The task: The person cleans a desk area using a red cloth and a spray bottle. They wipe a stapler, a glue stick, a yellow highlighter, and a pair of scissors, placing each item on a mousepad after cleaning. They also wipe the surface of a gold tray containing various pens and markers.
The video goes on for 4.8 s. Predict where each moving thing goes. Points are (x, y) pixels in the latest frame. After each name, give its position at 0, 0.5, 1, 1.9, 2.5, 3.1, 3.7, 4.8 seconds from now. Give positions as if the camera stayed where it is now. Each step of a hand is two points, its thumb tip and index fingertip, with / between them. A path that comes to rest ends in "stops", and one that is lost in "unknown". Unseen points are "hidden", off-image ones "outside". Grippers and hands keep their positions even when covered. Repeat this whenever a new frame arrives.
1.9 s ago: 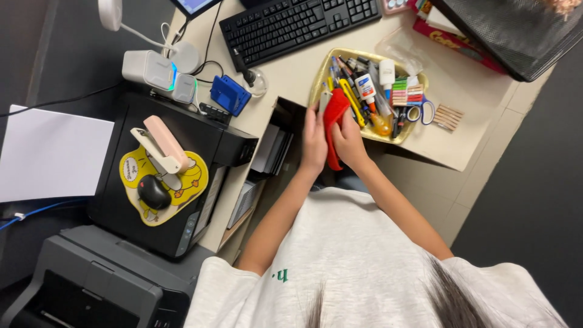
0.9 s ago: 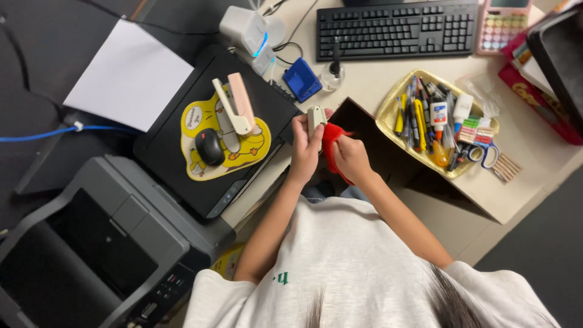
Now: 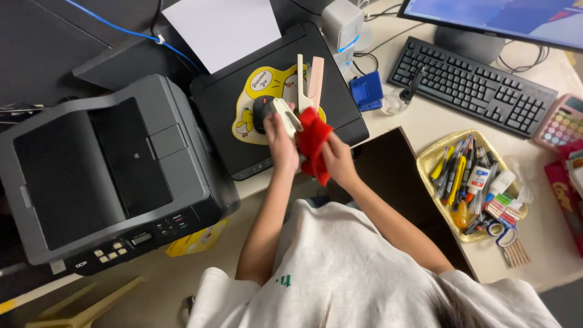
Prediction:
red cloth: (313, 144) (328, 140) (376, 142) (352, 154) (361, 172) (355, 185) (371, 185) (426, 207)
small off-white stapler: (286, 117) (292, 77) (282, 87) stops
clear spray bottle with black trigger: (398, 100) (398, 100) (398, 100) (397, 136) (414, 203) (405, 202) (411, 136) (407, 122)
left hand: (275, 113)/(279, 106) (299, 80)/(286, 65) (363, 128)/(361, 131) (348, 146)/(351, 147) (351, 165)/(355, 162) (344, 183)/(347, 178) (367, 181)/(364, 173) (418, 190)/(414, 182)
right hand: (321, 145)/(316, 134) (344, 125)/(336, 116) (398, 117)/(384, 107) (397, 117)/(401, 112) (400, 196)/(394, 189) (391, 199)/(386, 190) (408, 134)/(427, 111) (447, 216)/(437, 216)

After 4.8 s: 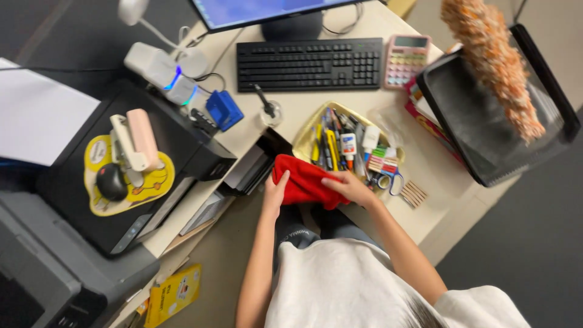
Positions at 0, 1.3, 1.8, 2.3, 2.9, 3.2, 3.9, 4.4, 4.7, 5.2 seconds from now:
red cloth: (307, 183) (419, 191) (372, 160) (269, 178) (167, 242) (138, 232) (159, 198) (187, 189) (238, 189) (376, 215)
white glue bottle with orange cap: (348, 147) (366, 146) (323, 164) (256, 193) (132, 252) (128, 244) (74, 148) (87, 137) (99, 137) (99, 137)
left hand: (290, 173)/(288, 165) (368, 152)/(356, 141) (367, 180)/(365, 164) (273, 208)/(259, 196) (135, 253)/(115, 243) (123, 251)/(106, 244) (79, 156)/(60, 150) (93, 151)/(67, 143) (158, 175)/(152, 168) (343, 170)/(347, 164)
right hand: (325, 182)/(320, 185) (461, 184)/(423, 161) (367, 158)/(374, 137) (262, 150)/(240, 166) (149, 249)/(139, 224) (127, 242)/(99, 229) (155, 174)/(143, 164) (200, 164)/(184, 158) (251, 179)/(244, 164) (359, 208)/(367, 186)

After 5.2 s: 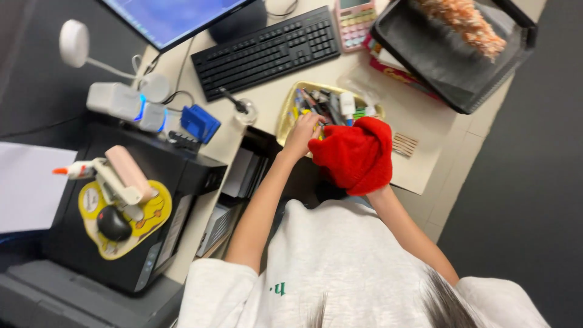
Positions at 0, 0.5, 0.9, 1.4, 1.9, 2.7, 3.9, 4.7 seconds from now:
red cloth: (355, 156) (415, 153) (390, 134) (339, 141) (220, 181) (160, 212) (168, 201) (185, 189)
white glue bottle with blue cap: (347, 106) (351, 114) (363, 133) (332, 157) (271, 181) (158, 224) (100, 238) (66, 146)
left hand: (319, 127)/(322, 120) (346, 107)/(353, 102) (369, 138)/(365, 130) (333, 179)/(323, 165) (212, 221)/(205, 224) (158, 240)/(122, 225) (74, 244)/(72, 234) (62, 151)/(46, 140)
right hand: (338, 154)/(339, 130) (417, 139)/(407, 131) (398, 107)/(375, 115) (335, 113)/(325, 109) (214, 175)/(205, 164) (140, 213)/(126, 210) (143, 213)/(138, 208) (168, 193)/(158, 172)

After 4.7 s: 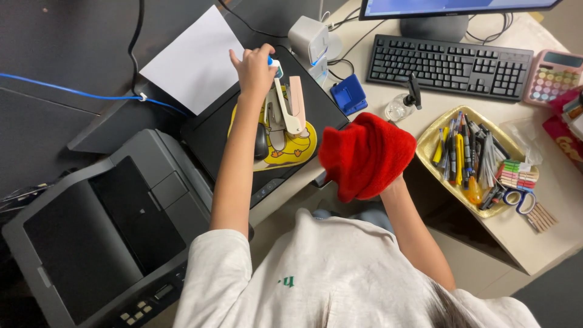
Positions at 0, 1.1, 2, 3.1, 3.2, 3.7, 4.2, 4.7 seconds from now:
red cloth: (366, 157) outside outside (499, 226) (519, 228) (481, 199) (405, 164) (323, 171)
white glue bottle with blue cap: (274, 67) (275, 82) stops
large yellow utility knife: (459, 159) (459, 159) (447, 179) (522, 213) (523, 228) (458, 183) (384, 167) (317, 136)
left hand: (274, 68)/(272, 53) (466, 182)/(463, 179) (462, 186)/(454, 174) (516, 245)/(503, 238) (522, 254)/(507, 245) (449, 211)/(446, 208) (375, 205)/(373, 198) (298, 184)/(299, 189)
right hand: (350, 151)/(353, 129) (559, 234)/(555, 234) (582, 255)/outside (506, 215)/(503, 209) (540, 210)/(529, 205) (475, 184)/(475, 179) (390, 153)/(392, 141) (293, 174)/(305, 161)

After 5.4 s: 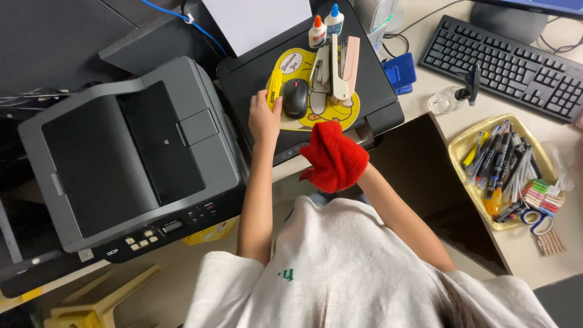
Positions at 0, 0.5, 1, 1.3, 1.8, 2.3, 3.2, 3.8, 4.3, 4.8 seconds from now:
red cloth: (334, 157) (395, 144) (489, 214) (575, 258) (576, 259) (550, 251) (419, 190) (359, 155) (363, 160) (403, 159)
large yellow utility knife: (274, 89) (278, 107) stops
slim yellow cutter: (475, 150) (475, 150) (475, 150) (475, 150) (488, 176) (464, 169) (414, 153) (271, 101) (269, 98) (267, 111)
left hand: (280, 98)/(267, 93) (310, 104)/(307, 93) (443, 172)/(444, 172) (447, 181)/(449, 171) (477, 193)/(477, 187) (528, 256)/(526, 251) (402, 181)/(405, 177) (275, 119)/(274, 113) (266, 111)/(259, 100) (314, 109)/(314, 99)
right hand: (318, 162)/(317, 134) (360, 151)/(360, 141) (481, 200)/(487, 186) (543, 234)/(550, 225) (551, 239)/(558, 231) (562, 235)/(551, 241) (408, 172)/(407, 167) (327, 179)/(338, 148) (337, 179)/(336, 155) (369, 166)/(386, 148)

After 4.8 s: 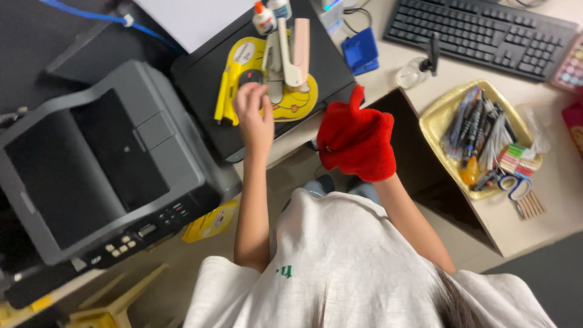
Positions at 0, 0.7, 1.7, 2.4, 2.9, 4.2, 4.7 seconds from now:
red cloth: (356, 140) (509, 220) (554, 244) (491, 206) (438, 163) (328, 138) (431, 189)
orange correction tape dispenser: (470, 171) hidden (487, 183) (503, 188) (415, 154) (221, 119) (221, 119)
left hand: (265, 100)/(263, 89) (439, 166)/(440, 164) (479, 195)/(478, 184) (510, 194)/(507, 181) (415, 159)/(414, 146) (270, 111)/(267, 105) (401, 157)/(403, 150)
right hand: (324, 152)/(338, 132) (484, 201)/(515, 189) (523, 219)/(547, 210) (477, 185)/(486, 181) (434, 144)/(436, 133) (292, 147)/(298, 118) (394, 182)/(430, 158)

